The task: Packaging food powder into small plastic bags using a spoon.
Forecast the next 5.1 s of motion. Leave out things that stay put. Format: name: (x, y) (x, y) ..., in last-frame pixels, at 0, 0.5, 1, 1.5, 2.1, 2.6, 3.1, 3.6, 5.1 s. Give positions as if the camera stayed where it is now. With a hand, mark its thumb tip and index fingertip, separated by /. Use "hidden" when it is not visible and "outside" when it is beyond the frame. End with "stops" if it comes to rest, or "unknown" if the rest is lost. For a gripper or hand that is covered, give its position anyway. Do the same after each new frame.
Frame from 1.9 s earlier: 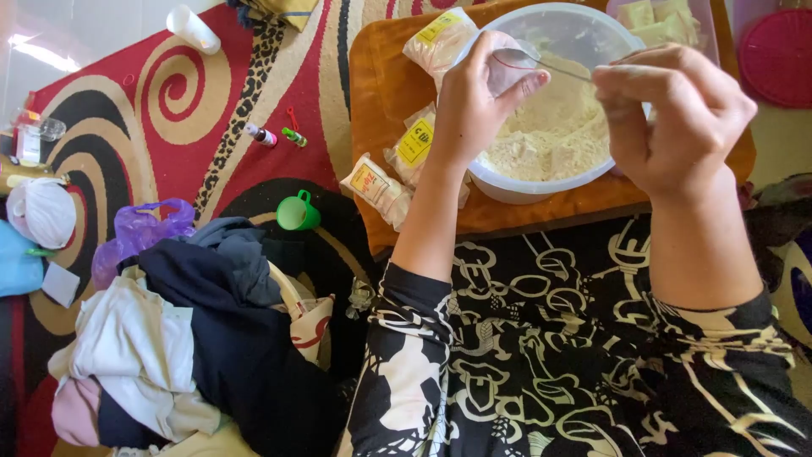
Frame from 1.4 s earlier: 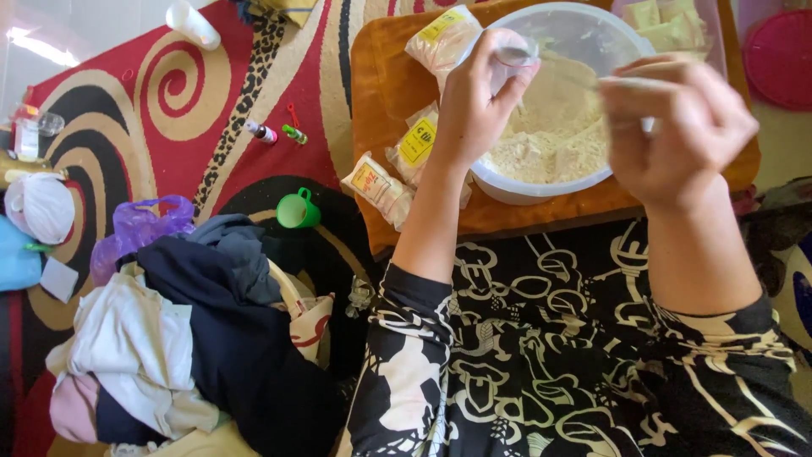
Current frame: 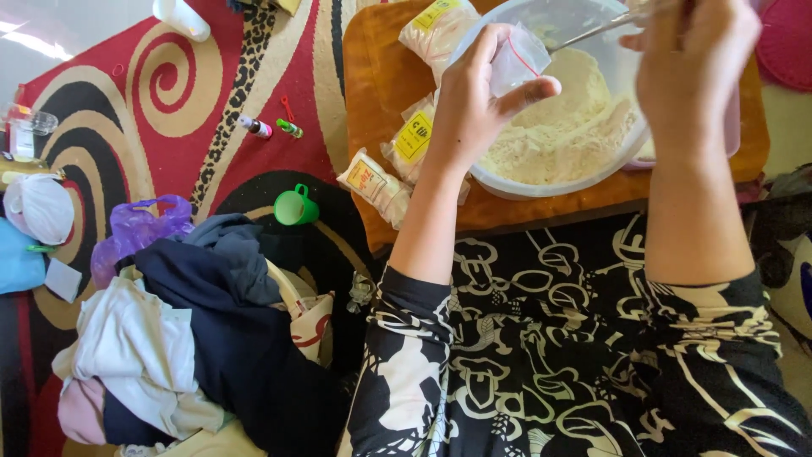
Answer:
long metal spoon: (609, 24) (662, 8) (629, 26) (583, 57) (589, 69) (583, 71) (586, 22) (537, 38) outside
small clear zip bag: (518, 61) (524, 72) (524, 75) (525, 72) (512, 66) (513, 67) (462, 27) (471, 37) (508, 52)
left hand: (561, 94)/(525, 43) (561, 100)/(516, 67) (562, 106)/(520, 63) (556, 102)/(525, 55) (546, 77)/(520, 54) (556, 82)/(521, 61) (493, 27)/(484, 14) (521, 54)/(483, 16) (548, 62)/(506, 49)
right hand: outside outside/(766, 32) outside/(710, 4) (614, 31)/(606, 43) (627, 48)/(619, 64) (623, 50)/(618, 56) outside (535, 41)/(526, 49) outside

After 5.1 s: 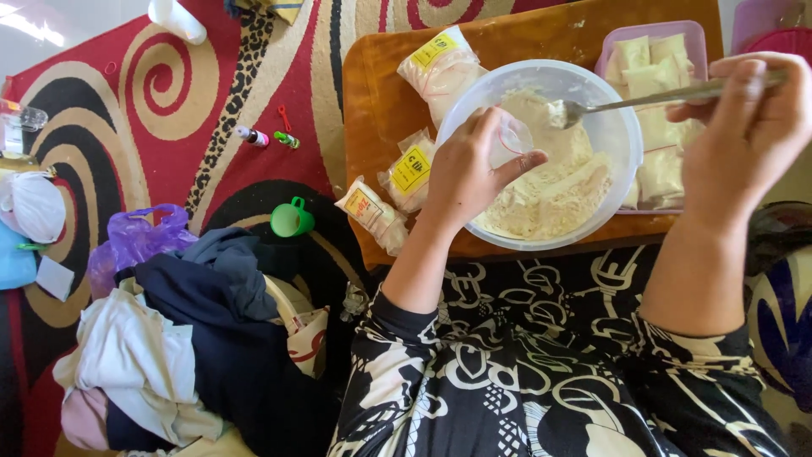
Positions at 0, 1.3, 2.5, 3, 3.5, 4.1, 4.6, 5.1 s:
long metal spoon: (653, 99) (638, 102) (648, 96) (662, 90) (588, 143) (586, 114) (550, 119) (580, 102)
small clear zip bag: (510, 140) (502, 133) (501, 135) (513, 139) (512, 139) (480, 110) (501, 139) (499, 136)
left hand: (546, 157)/(508, 133) (540, 148)/(506, 121) (540, 154)/(509, 125) (546, 157)/(505, 131) (539, 147)/(510, 124) (500, 118)/(493, 83) (540, 151)/(512, 93) (517, 150)/(507, 104)
right hand: (751, 58)/(730, 64) (763, 129)/(739, 111) (724, 67)/(705, 72) (774, 53)/(746, 57) (626, 137)/(632, 143) (625, 79)/(619, 91) (548, 126)/(546, 126) (627, 72)/(625, 74)

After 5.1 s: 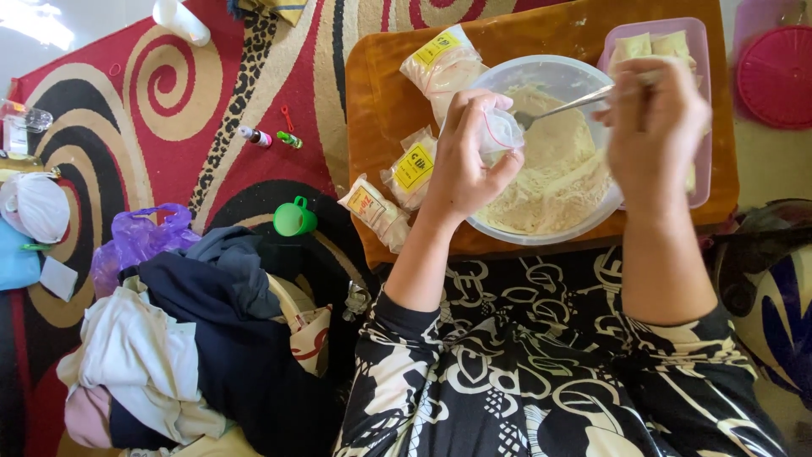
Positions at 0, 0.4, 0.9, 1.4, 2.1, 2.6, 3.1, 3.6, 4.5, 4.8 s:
long metal spoon: (581, 100) (656, 93) (671, 93) (663, 99) (582, 147) (631, 105) (548, 127) (631, 95) (577, 146) (607, 121)
small clear zip bag: (500, 135) (508, 134) (515, 138) (516, 140) (516, 140) (485, 110) (490, 124) (503, 127) (511, 132) (500, 125)
left hand: (518, 148)/(509, 102) (533, 144)/(518, 113) (551, 165)/(514, 134) (550, 163)/(509, 135) (546, 153)/(515, 142) (509, 116)/(496, 89) (535, 141)/(493, 103) (542, 144)/(508, 117) (541, 147)/(515, 118) (529, 134)/(511, 111)
right hand: (628, 70)/(626, 72) (738, 65)/(718, 70) (758, 70)/(739, 76) (748, 69)/(731, 76) (621, 130)/(605, 150) (733, 121)/(723, 110) (553, 116)/(545, 115) (728, 63)/(702, 69) (613, 138)/(614, 143) (729, 156)/(723, 135)

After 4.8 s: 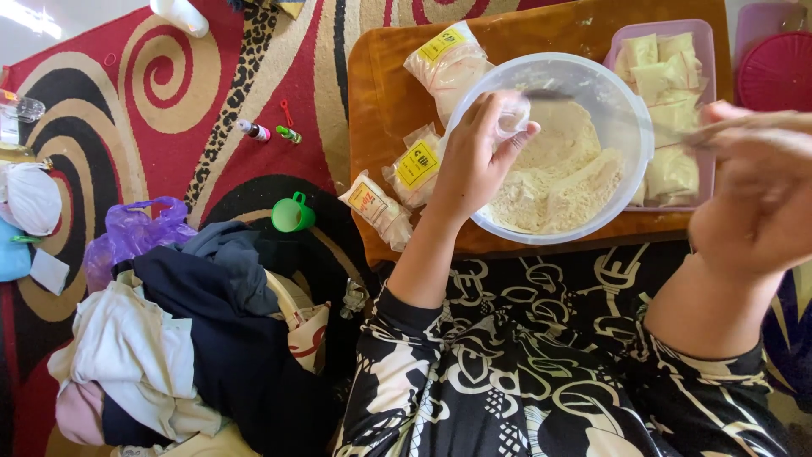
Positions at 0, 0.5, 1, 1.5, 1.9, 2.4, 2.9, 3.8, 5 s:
long metal spoon: (622, 117) (547, 126) (594, 105) (674, 86) (635, 108) (588, 152) (595, 143) (677, 135) (676, 104)
small clear zip bag: (510, 119) (493, 117) (501, 122) (526, 127) (528, 134) (521, 128) (521, 127) (513, 121) (519, 126)
left hand: (538, 129)/(521, 106) (533, 137)/(505, 91) (531, 132)/(511, 94) (543, 139)/(525, 112) (548, 149)/(530, 119) (543, 143)/(526, 110) (538, 144)/(525, 121) (538, 133)/(518, 115) (555, 149)/(526, 105)
right hand: (747, 153)/(740, 132) (571, 108)/(558, 104) (664, 72)/(649, 77) (806, 60)/(768, 60) (738, 67)/(723, 72) (623, 143)/(626, 150) (607, 132)/(592, 134) (765, 171)/(759, 136) (752, 80)/(749, 84)

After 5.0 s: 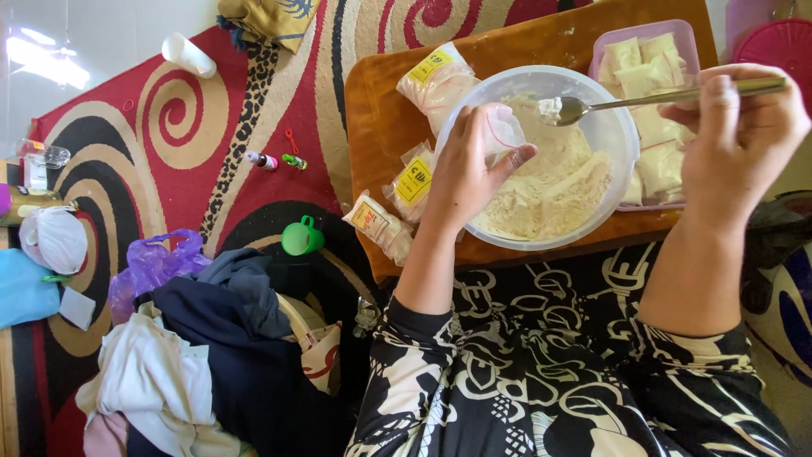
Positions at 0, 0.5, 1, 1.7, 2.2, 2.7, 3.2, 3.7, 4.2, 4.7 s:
long metal spoon: (653, 99) (590, 128) (630, 141) (522, 158) (601, 102) (647, 87) (562, 146) (637, 115) (523, 156) (610, 99)
small clear zip bag: (501, 132) (508, 135) (497, 125) (468, 122) (482, 130) (511, 135) (506, 131) (491, 126) (482, 129) (483, 122)
left hand: (537, 152)/(506, 112) (535, 153)/(506, 142) (520, 137)/(505, 115) (504, 130)/(478, 104) (517, 136)/(487, 112) (538, 150)/(509, 125) (534, 147)/(512, 121) (510, 134)/(501, 117) (521, 138)/(489, 101) (515, 134)/(490, 112)
right hand: (724, 71)/(721, 75) (628, 109)/(620, 106) (666, 144)/(664, 153) (538, 146)/(531, 151) (647, 72)/(643, 77) (731, 50)/(721, 55) (573, 143)/(573, 143) (703, 124)/(696, 111) (534, 146)/(544, 161) (655, 66)/(653, 69)

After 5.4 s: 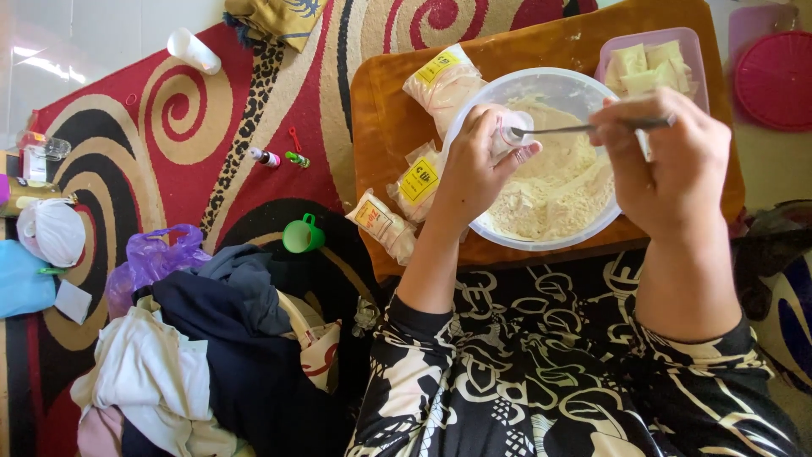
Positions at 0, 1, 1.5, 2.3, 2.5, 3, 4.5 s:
long metal spoon: (581, 128) (541, 144) (619, 99) (661, 87) (667, 86) (567, 142) hidden
small clear zip bag: (510, 133) (492, 129) (498, 129) (513, 138) stops
left hand: (538, 148)/(516, 122) (530, 139)/(501, 111) (528, 140)/(509, 112) (545, 153)/(516, 136) (551, 160)/(514, 135) (545, 154)/(518, 134) (549, 156)/(517, 127)
right hand: (602, 111)/(603, 115) (548, 148)/(544, 157) (666, 72)/(661, 71) (724, 58)/(720, 62) (751, 57)/(737, 58) (582, 127)/(581, 130) (544, 164)/(544, 161)

